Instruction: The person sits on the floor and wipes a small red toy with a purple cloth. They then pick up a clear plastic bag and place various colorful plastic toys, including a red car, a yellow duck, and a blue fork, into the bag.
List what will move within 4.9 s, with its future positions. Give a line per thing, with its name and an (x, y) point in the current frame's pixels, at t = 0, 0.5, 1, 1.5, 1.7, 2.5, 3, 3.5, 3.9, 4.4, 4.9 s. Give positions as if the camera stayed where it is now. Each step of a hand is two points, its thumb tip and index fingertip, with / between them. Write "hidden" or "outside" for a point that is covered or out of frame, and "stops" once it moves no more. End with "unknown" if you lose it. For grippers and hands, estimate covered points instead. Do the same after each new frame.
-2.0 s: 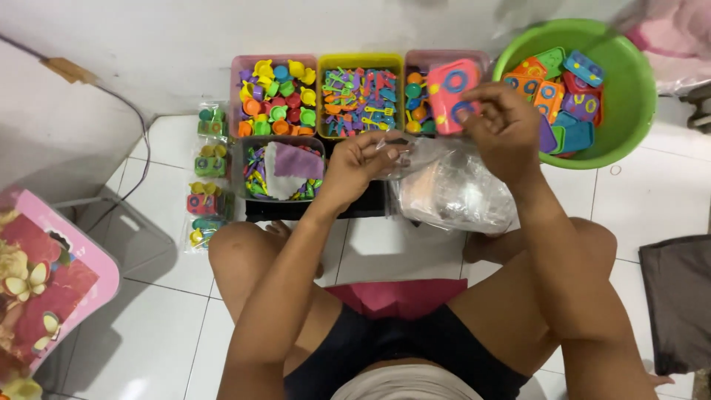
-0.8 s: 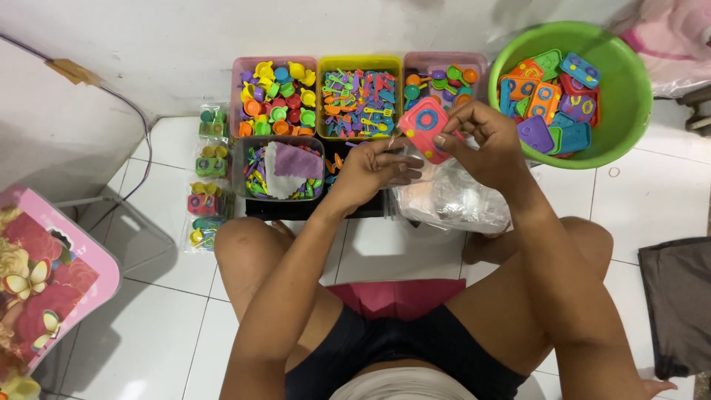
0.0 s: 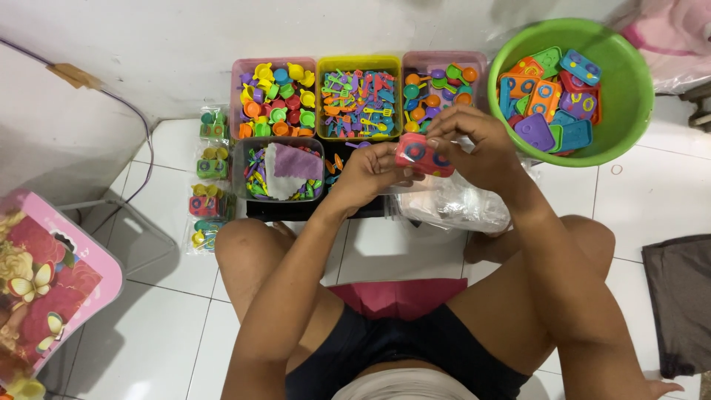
red toy stove: (425, 154) (414, 151) (388, 137) (358, 146) (361, 148) (380, 155) (352, 211) (330, 197) (311, 180) (317, 159) (366, 171)
clear plastic bag: (422, 167) (414, 159) (385, 143) (356, 147) (358, 146) (387, 141) (353, 200) (341, 156) (314, 134) (323, 118) (391, 127)
pair of small yellow toy pieces: hidden hidden hidden (322, 200) (322, 200) hidden hidden hidden (330, 188) (368, 151) (434, 103)
left hand: (412, 174)/(414, 151) (406, 156)/(406, 133) (365, 131)/(372, 121) (345, 126)/(351, 123) (353, 133)/(359, 126) (389, 181)/(376, 123) (356, 193)/(392, 152) (333, 168)/(325, 156) (306, 134)/(300, 120) (314, 124)/(310, 109) (375, 141)/(376, 128)
right hand: (429, 144)/(430, 138) (429, 141)/(434, 101) (414, 123)/(415, 115) (374, 135)/(379, 124) (375, 130)/(383, 129) (394, 128)/(400, 125) (378, 209)/(374, 204) (353, 171)/(343, 142) (333, 202)/(329, 198) (373, 160)/(368, 147) (448, 113)/(452, 108)

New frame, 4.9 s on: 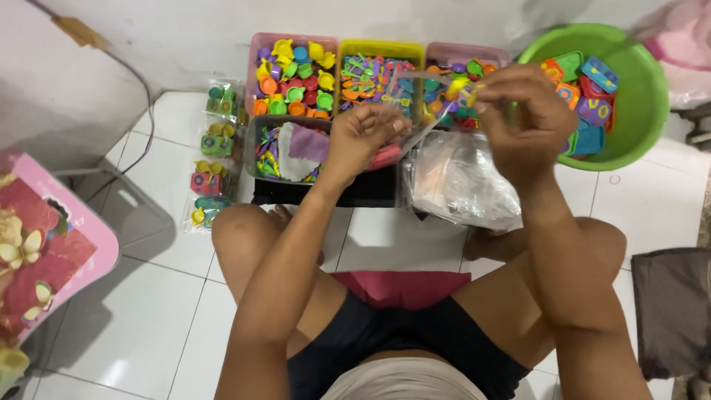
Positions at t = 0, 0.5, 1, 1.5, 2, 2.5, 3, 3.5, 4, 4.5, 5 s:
red toy stove: (384, 157) (402, 168) (398, 166) (411, 155) (419, 169) (404, 145) (404, 140) (410, 146) stops
clear plastic bag: (413, 113) (424, 128) (423, 123) (441, 122) (449, 120) (404, 89) (401, 86) (414, 83) (428, 84) (427, 85) (434, 84)
pair of small yellow toy pieces: (463, 91) (438, 105) (431, 111) (442, 112) (435, 155) (412, 114) (417, 112) (426, 121) (428, 127) (426, 124) (422, 129)
left hand: (396, 126)/(398, 114) (420, 146)/(423, 128) (413, 143)/(417, 119) (421, 165)/(428, 148) (425, 165)/(432, 150) (400, 130)/(400, 111) (398, 124)/(403, 115) (403, 135)/(408, 127) (407, 138)/(415, 131) (403, 137)/(409, 129) (403, 134)/(409, 129)
right hand: (478, 102)/(485, 95) (459, 112)/(459, 106) (447, 118)/(471, 56) (461, 103)/(461, 96) (459, 105)/(454, 80) (430, 143)/(429, 124) (427, 142)/(431, 120) (436, 119)/(437, 107) (433, 118)/(435, 109) (437, 115)/(443, 115) (433, 125)/(440, 119)

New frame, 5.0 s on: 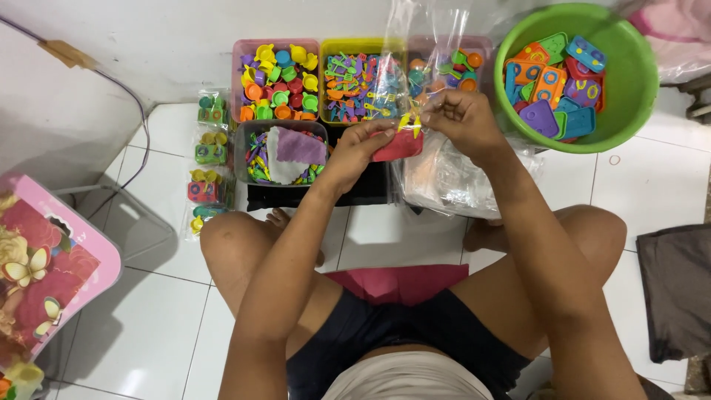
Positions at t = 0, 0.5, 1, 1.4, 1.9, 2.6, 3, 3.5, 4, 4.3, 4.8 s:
red toy stove: (397, 143) (398, 141) (400, 128) (405, 123) (356, 141) (322, 133) (348, 156) (380, 177) (391, 170) (389, 166) (394, 172)
clear plastic bag: (417, 78) (412, 88) (423, 74) (428, 73) (361, 102) (322, 102) (349, 109) (408, 120) (412, 126) (415, 122) (413, 135)
pair of small yellow toy pieces: (410, 123) (414, 139) (420, 123) (421, 128) (367, 140) (333, 129) (360, 157) (389, 180) (402, 174) hidden hidden
pair of small orange toy pieces: hidden hidden hidden hidden hidden hidden (394, 123) (426, 101) (427, 101) (460, 59) (432, 96)
left hand: (390, 131)/(396, 125) (393, 137)/(404, 121) (402, 149)/(397, 108) (397, 145)/(390, 112) (345, 101)/(360, 89) (301, 88)/(313, 69) (341, 107)/(350, 79) (389, 136)/(406, 122) (390, 124)/(405, 114) (389, 126)/(400, 121) (397, 132)/(409, 125)
right hand: (418, 119)/(425, 112) (416, 124)/(417, 108) (425, 103)/(428, 94) (427, 102)/(431, 94) (387, 156)/(389, 123) (344, 153)/(346, 153) (405, 124)/(407, 102) (492, 56)/(436, 84) (429, 101)/(435, 90) (469, 69)/(466, 58) (440, 109)/(436, 84)

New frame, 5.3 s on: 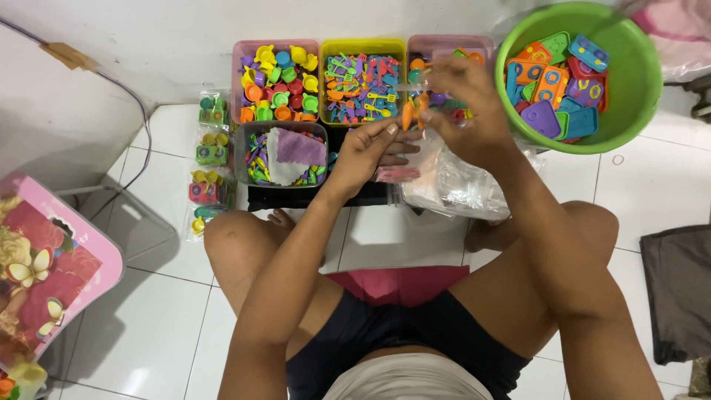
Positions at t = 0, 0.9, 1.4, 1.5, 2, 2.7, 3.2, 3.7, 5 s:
red toy stove: (397, 173) (408, 164) (412, 176) (414, 173) (413, 163) (409, 151) (407, 150) (403, 149) (404, 139)
clear plastic bag: (414, 133) (424, 124) (433, 126) (431, 119) (425, 102) (410, 76) (407, 84) (405, 94) (421, 75)
pair of small yellow toy pieces: hidden hidden (423, 177) (425, 175) (425, 164) (421, 152) (419, 153) (417, 151) (416, 143)
pair of small orange toy pieces: (414, 111) (428, 106) (420, 146) (421, 142) (418, 132) (411, 127) (407, 128) (405, 124) (408, 131)
left hand: (392, 128)/(406, 117) (409, 175)/(420, 150) (399, 172)/(420, 152) (405, 165)/(421, 148) (400, 160)/(410, 143) (396, 151)/(404, 133) (395, 146)/(405, 133) (394, 144)/(398, 127) (384, 143)/(399, 123)
right hand: (417, 116)/(421, 82) (440, 100)/(435, 90) (442, 109)/(429, 92) (438, 104)/(427, 89) (436, 99)/(430, 92) (422, 136)/(426, 123) (418, 123)/(416, 114) (412, 135)/(414, 108) (419, 114)/(421, 103)

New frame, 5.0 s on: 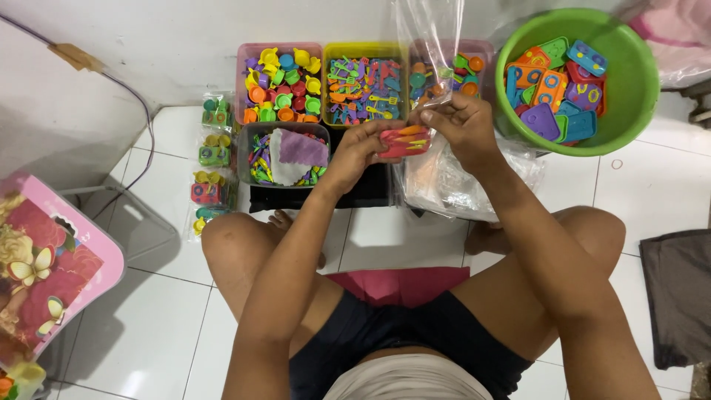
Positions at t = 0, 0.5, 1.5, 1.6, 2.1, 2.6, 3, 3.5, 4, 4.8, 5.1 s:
red toy stove: (404, 141) (402, 141) (403, 144) (399, 143) (341, 139) (324, 148) (318, 143) (359, 162) (387, 183) (394, 183) (399, 181)
clear plastic bag: (422, 78) (401, 78) (401, 84) (398, 83) (330, 98) (309, 101) (309, 100) (365, 113) (405, 157) stops
pair of small orange toy pieces: (409, 133) (406, 132) (401, 147) (395, 147) (358, 149) (316, 152) hidden hidden hidden hidden hidden
blue toy utensils: (337, 165) (337, 165) (337, 165) (337, 165) (337, 165) (337, 165) (340, 158) (428, 78) (421, 101) (417, 111) (417, 119)
left hand: (385, 145)/(400, 125) (386, 145)/(398, 124) (395, 143)/(399, 127) (397, 137)/(397, 120) (325, 102)/(347, 88) (293, 93)/(312, 75) (289, 85)/(310, 71) (355, 105)/(369, 96) (408, 146)/(419, 140) (409, 161)/(418, 134) (412, 161)/(419, 130)
right hand: (420, 116)/(422, 106) (413, 123)/(419, 117) (421, 116)/(419, 110) (418, 121)/(418, 117) (382, 148)/(378, 134) (347, 169)/(350, 154) (356, 159)/(355, 153) (453, 81)/(458, 71) (436, 107)/(443, 87) (432, 114)/(435, 96) (433, 117)/(434, 102)

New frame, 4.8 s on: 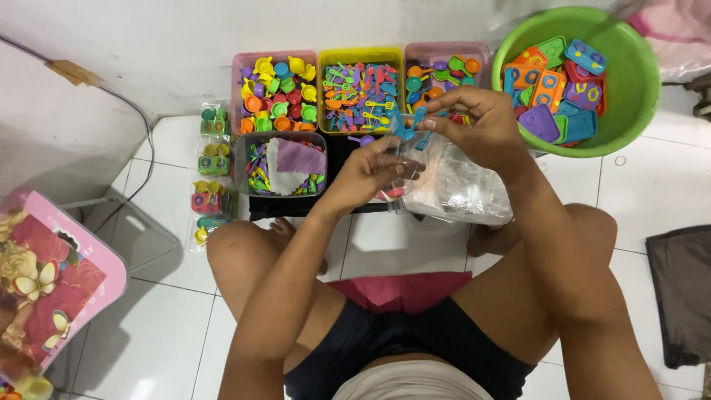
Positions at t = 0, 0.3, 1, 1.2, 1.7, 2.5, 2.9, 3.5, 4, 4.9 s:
blue toy utensils: (405, 124) (407, 131) (410, 130) (408, 132) (405, 142) (410, 131) (409, 131) (404, 140) (411, 130) (403, 138)
left hand: (403, 172)/(411, 143) (406, 171)/(412, 140) (407, 171)/(412, 141) (403, 156)/(412, 140) (405, 151)/(418, 140) (409, 174)/(414, 148) (407, 177)/(415, 147) (403, 177)/(414, 152) (403, 175)/(413, 158) (406, 166)/(412, 150)
right hand: (424, 125)/(425, 106) (425, 127)/(425, 112) (428, 121)/(424, 101) (428, 122)/(424, 99) (418, 134)/(415, 116) (426, 120)/(426, 101) (428, 120)/(426, 100) (423, 132)/(418, 112) (433, 122)/(428, 99) (419, 127)/(420, 110)

